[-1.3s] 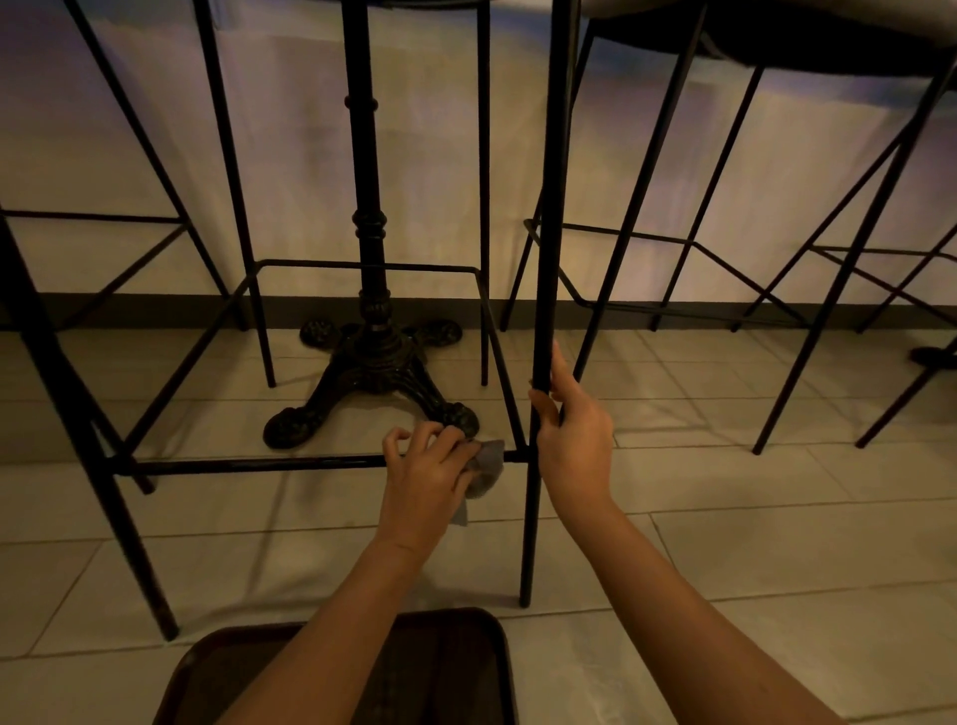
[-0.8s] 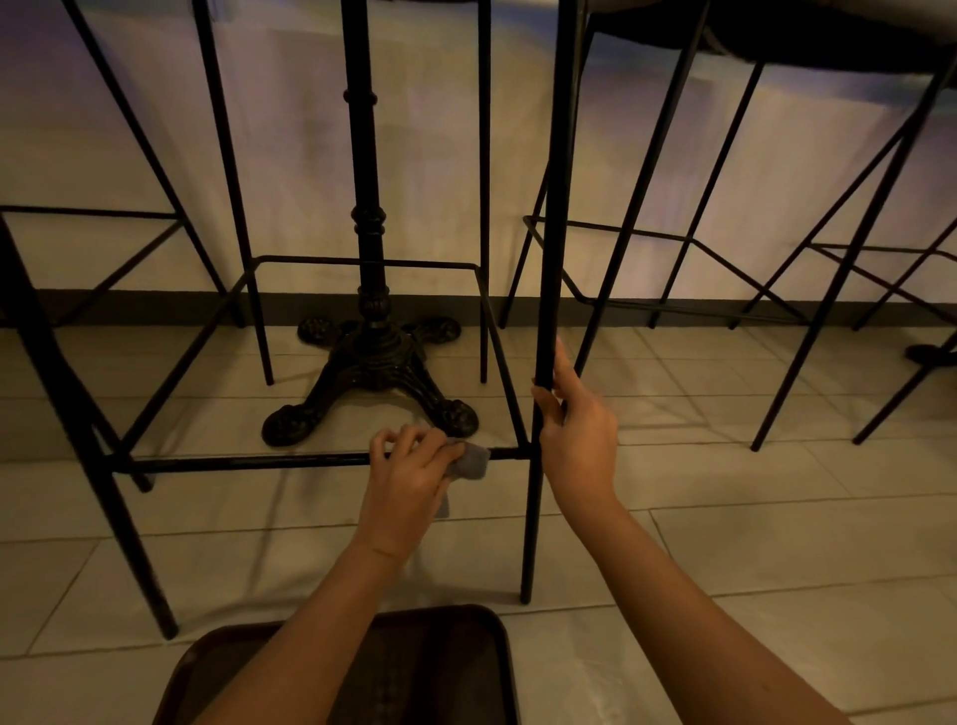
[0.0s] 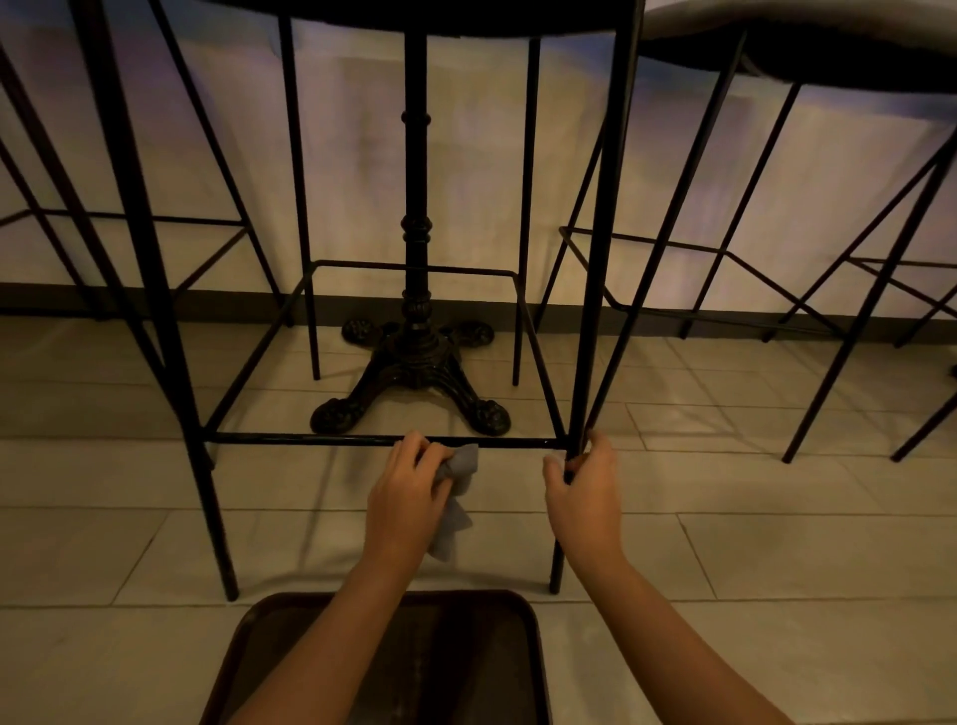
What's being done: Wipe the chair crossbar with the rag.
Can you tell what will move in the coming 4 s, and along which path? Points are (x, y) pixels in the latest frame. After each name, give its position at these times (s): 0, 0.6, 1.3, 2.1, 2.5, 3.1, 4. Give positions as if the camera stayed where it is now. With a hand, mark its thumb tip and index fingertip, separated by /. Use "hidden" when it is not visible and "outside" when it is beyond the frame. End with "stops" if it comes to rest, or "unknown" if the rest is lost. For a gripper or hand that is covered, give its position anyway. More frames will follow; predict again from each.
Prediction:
gray cloth rag: (455, 487) (449, 473) (411, 479) (405, 458) (413, 468) (402, 528) (398, 662)
left hand: (445, 481)/(447, 462) (459, 465)/(441, 433) (356, 428)/(360, 422) (336, 404)/(333, 407) (351, 403)/(335, 398) (328, 461)/(338, 458) (365, 660)/(369, 612)
right hand: (551, 450)/(588, 424) (471, 437)/(459, 440) (470, 410)/(457, 414) (463, 386)/(460, 401) (476, 395)/(472, 415) (444, 469)/(460, 431) (430, 666)/(435, 607)

